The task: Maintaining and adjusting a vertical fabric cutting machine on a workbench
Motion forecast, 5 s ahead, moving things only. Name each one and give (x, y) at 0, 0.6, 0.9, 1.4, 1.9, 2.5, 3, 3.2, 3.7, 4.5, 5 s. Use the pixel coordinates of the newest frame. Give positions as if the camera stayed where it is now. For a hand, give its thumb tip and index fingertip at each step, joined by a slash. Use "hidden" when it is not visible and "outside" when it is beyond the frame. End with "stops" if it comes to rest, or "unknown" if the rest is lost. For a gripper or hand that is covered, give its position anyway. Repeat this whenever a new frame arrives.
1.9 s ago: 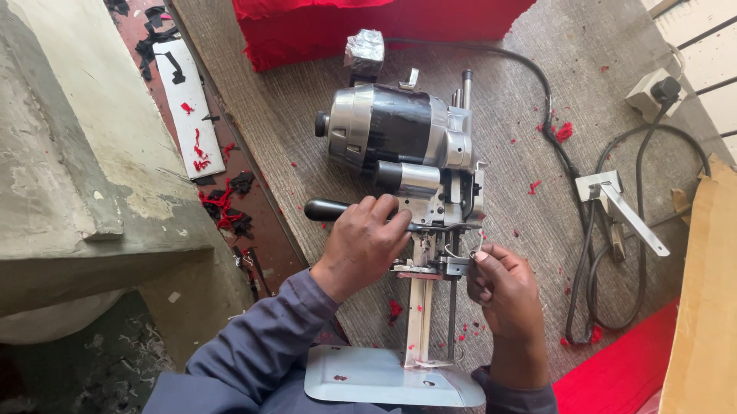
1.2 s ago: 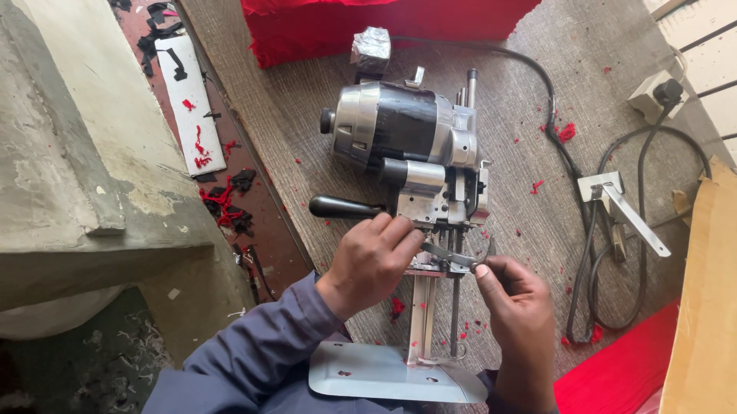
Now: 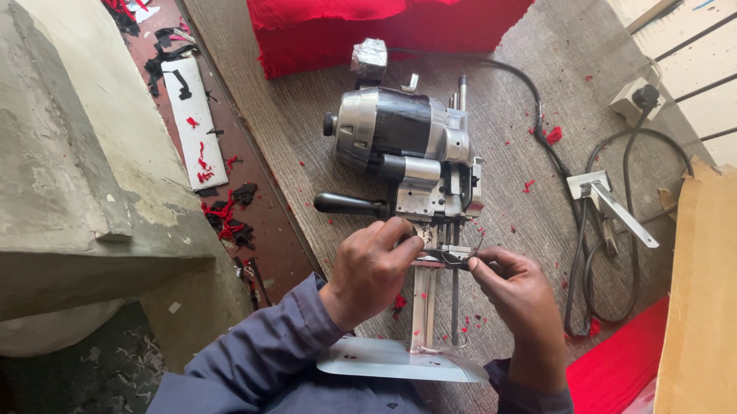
curved metal lever: (443, 258) (448, 258) (445, 259) (451, 262) (438, 227) (432, 260) (450, 270) (447, 272) (440, 274) (443, 256) (439, 217)
left hand: (417, 239)/(413, 249) (418, 256)/(423, 262) (444, 261)/(424, 258) (446, 261)/(434, 258) (411, 228)/(403, 241) (404, 242)/(383, 268) (373, 227)/(367, 210) (371, 223)/(367, 224) (345, 233)/(352, 222) (401, 257)/(400, 257) (409, 210)/(401, 218)
right hand: (470, 262)/(466, 264) (468, 261)/(464, 268) (470, 267)/(466, 266) (467, 271)/(464, 259) (522, 263)/(514, 245) (475, 244)/(454, 251) (506, 246)/(489, 257) (503, 246)/(485, 258) (501, 253)/(482, 263) (499, 240)/(479, 241) (502, 237)/(495, 221)

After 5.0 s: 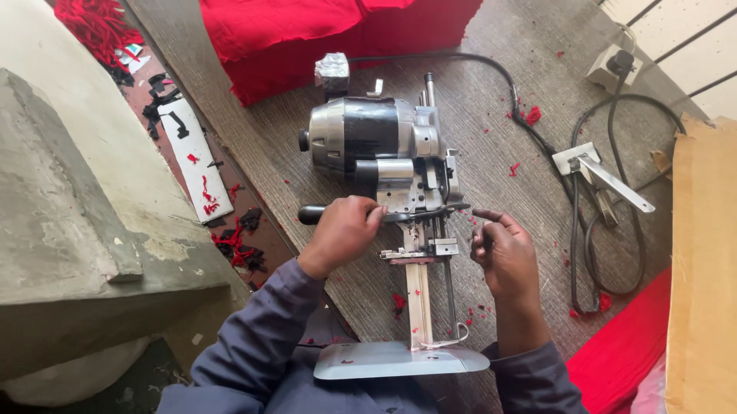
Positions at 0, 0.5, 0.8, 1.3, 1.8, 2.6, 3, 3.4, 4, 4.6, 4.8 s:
left hand: (385, 213)/(381, 221) (381, 209)/(375, 221) (380, 208)/(373, 219) (375, 209)/(369, 223) (378, 208)/(371, 219) (378, 209)/(371, 221) (377, 206)/(371, 220) (378, 206)/(370, 221) (379, 209)/(367, 224) stops
right hand: (483, 226)/(475, 211) (476, 229)/(468, 210) (475, 230)/(467, 210) (471, 231)/(462, 213) (473, 233)/(464, 213) (471, 231)/(460, 213) (465, 224)/(462, 211) (458, 215)/(458, 210) (451, 227)/(453, 219) (454, 221)/(450, 221) (456, 221)/(451, 223)

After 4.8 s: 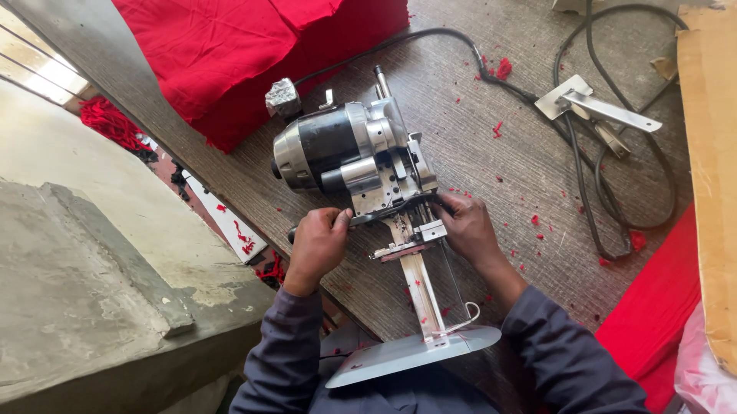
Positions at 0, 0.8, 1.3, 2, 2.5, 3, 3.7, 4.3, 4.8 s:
curved metal lever: (391, 209) (390, 210) (389, 211) (389, 213) (382, 214) stops
thin wire spring: hidden hidden hidden hidden (289, 244) (307, 252) (306, 251) (311, 250) (317, 249)
left hand: (348, 212)/(346, 236) (347, 213)/(349, 233) (346, 213)/(347, 234) (348, 219)/(354, 235) (294, 265)/(293, 214) (311, 266)/(304, 222) (314, 263)/(304, 230) (311, 252)/(312, 239) (328, 252)/(327, 240)

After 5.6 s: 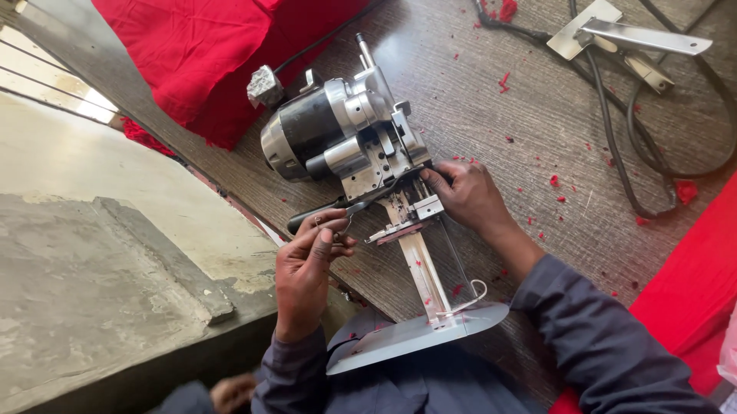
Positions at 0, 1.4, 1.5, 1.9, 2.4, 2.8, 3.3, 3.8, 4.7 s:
curved metal lever: (380, 192) (387, 188) (389, 190) (390, 189) (390, 186) (392, 187) (401, 181) (410, 177) (414, 177)
thin wire spring: (330, 225) (368, 224) (368, 224) (357, 225) (362, 204) (374, 182) (391, 175) (406, 171) (416, 170)
left hand: (327, 230)/(345, 221) (378, 227)/(367, 235) (378, 227)/(366, 237) (370, 225)/(354, 237) (373, 208)/(359, 190) (369, 181)/(365, 174) (393, 178)/(391, 172) (405, 172)/(406, 164) (411, 170)/(413, 164)

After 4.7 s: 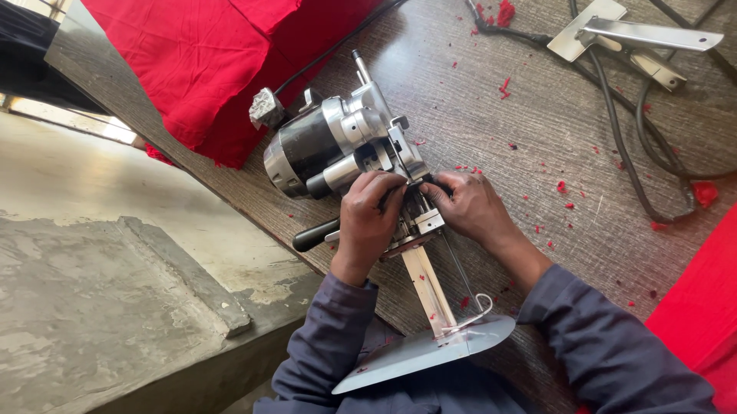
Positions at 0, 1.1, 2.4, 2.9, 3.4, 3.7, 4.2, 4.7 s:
curved metal lever: (410, 190) (388, 206) (377, 213) (379, 213) (374, 217) (368, 218) (368, 208) (432, 209)
thin wire spring: (409, 184) hidden hidden (408, 203) (412, 202) (428, 198) (429, 163) (482, 91)
left hand: (404, 185)/(406, 178) (383, 225)/(379, 236) (376, 221)/(378, 229) (374, 221)/(376, 232) (375, 224)/(376, 229) (363, 223)/(360, 230) (364, 214)/(362, 230) (401, 213)/(400, 214)
right hand: (419, 184)/(440, 197) (420, 187)/(428, 197) (404, 216)/(419, 209) (410, 210)/(422, 223) (411, 205)/(418, 220) (434, 192)/(440, 206) (437, 170)/(441, 186) (487, 96)/(487, 114)

